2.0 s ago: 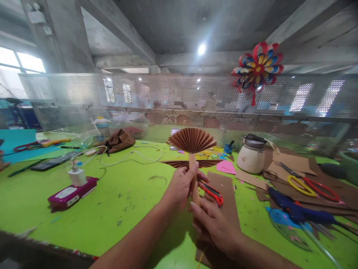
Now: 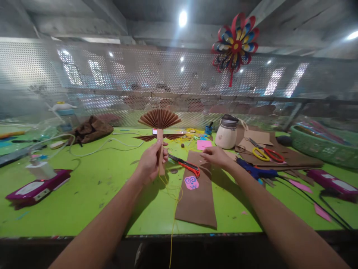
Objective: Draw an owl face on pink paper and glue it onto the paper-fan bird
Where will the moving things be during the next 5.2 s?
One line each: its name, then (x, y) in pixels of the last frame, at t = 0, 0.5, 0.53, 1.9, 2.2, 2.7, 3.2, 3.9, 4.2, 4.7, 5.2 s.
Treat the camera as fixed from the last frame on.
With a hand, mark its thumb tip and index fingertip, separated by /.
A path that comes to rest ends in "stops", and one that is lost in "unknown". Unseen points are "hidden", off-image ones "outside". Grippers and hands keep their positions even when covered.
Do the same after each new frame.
brown paper-fan bird with stick and yellow string: (160, 134) (161, 134) (162, 134) (170, 141) (174, 142) (178, 141) stops
blue hot glue gun: (253, 171) (253, 171) (253, 171) (232, 141) (208, 141) (210, 146) stops
left hand: (162, 140)/(167, 145) (163, 141)/(168, 145) (164, 141)/(168, 145) (171, 148)/(175, 153) (174, 150)/(179, 156) (179, 151)/(182, 159) stops
right hand: (200, 154)/(201, 156) (214, 136)/(214, 136) (216, 135)/(215, 135) (228, 146)/(222, 152) (203, 145)/(201, 156) (207, 150)/(203, 161) (206, 149)/(205, 162) (207, 149)/(208, 162) (206, 150)/(205, 162) stops

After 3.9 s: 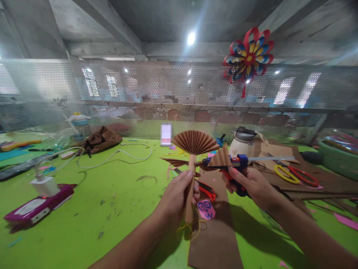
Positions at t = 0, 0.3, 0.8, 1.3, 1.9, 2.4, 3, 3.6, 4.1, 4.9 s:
blue hot glue gun: (230, 164) (228, 163) (229, 165) (230, 165) (230, 166) (232, 165) (230, 166) (230, 168) (233, 168) (237, 167)

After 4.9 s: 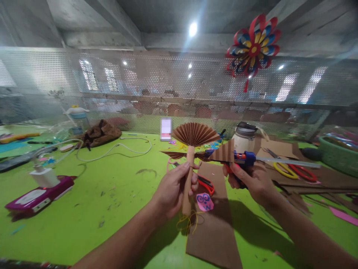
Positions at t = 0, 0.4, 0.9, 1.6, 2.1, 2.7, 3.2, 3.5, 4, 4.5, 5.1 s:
brown paper-fan bird with stick and yellow string: (191, 151) (173, 145) (173, 145) (178, 146) (179, 146) (180, 147) (189, 149) (193, 150) stops
blue hot glue gun: (237, 160) (245, 152) (223, 172) (230, 182) (249, 187) stops
pink paper owl face: (205, 202) (205, 202) (205, 202) (205, 202) (203, 203) (204, 183) (192, 157) (194, 159) stops
left hand: (189, 164)/(196, 167) (175, 156)/(181, 157) (175, 154)/(180, 156) (177, 157)/(184, 159) (179, 157)/(185, 160) (179, 158)/(185, 160) (193, 164)/(192, 171) (197, 167)/(199, 170) (195, 168)/(199, 173) (196, 168)/(198, 174) (194, 164)/(198, 174)
right hand: (230, 165)/(227, 176) (235, 153)/(237, 157) (226, 170)/(223, 166) (233, 178)/(231, 168) (209, 204)/(215, 207) (211, 180)/(217, 184) (198, 161)/(201, 163) (199, 161)/(201, 164) (200, 161)/(202, 166) (200, 161)/(203, 167) (200, 162)/(203, 169)

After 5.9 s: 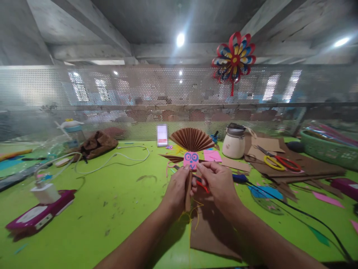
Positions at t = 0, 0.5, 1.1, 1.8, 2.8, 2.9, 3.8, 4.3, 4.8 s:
left hand: (191, 165)/(196, 174) (191, 165)/(196, 175) (195, 168)/(197, 175) (195, 168)/(198, 177) (191, 166)/(198, 178) (191, 166)/(197, 179) stops
right hand: (194, 162)/(195, 167) (194, 162)/(199, 176) (198, 163)/(197, 178) (199, 164)/(194, 175) stops

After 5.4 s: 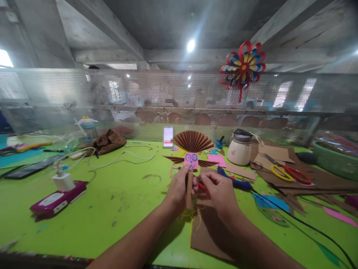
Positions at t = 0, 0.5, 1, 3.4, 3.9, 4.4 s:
brown paper-fan bird with stick and yellow string: (192, 155) (185, 154) (174, 153) hidden hidden (139, 154)
pink paper owl face: (191, 161) (185, 159) (174, 155) hidden hidden (139, 153)
left hand: (191, 164)/(196, 175) (192, 166)/(190, 170) (181, 160)/(182, 159) unknown
right hand: (198, 173)/(196, 182) (194, 181)/(190, 187) (199, 177)/(198, 184) (176, 260)/(169, 250) (178, 256)/(171, 248) (178, 244)/(172, 239)

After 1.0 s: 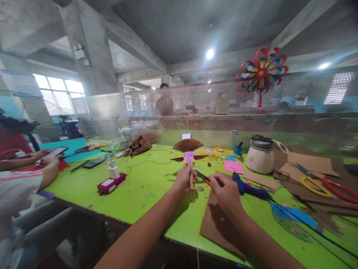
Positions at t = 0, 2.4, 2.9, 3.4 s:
brown paper-fan bird with stick and yellow string: (189, 155) hidden hidden (161, 155)
pink paper owl face: (189, 157) hidden hidden (161, 154)
right hand: (208, 176)/(208, 182) (186, 236)/(182, 230) (188, 233)/(183, 229) (188, 225)/(185, 223)

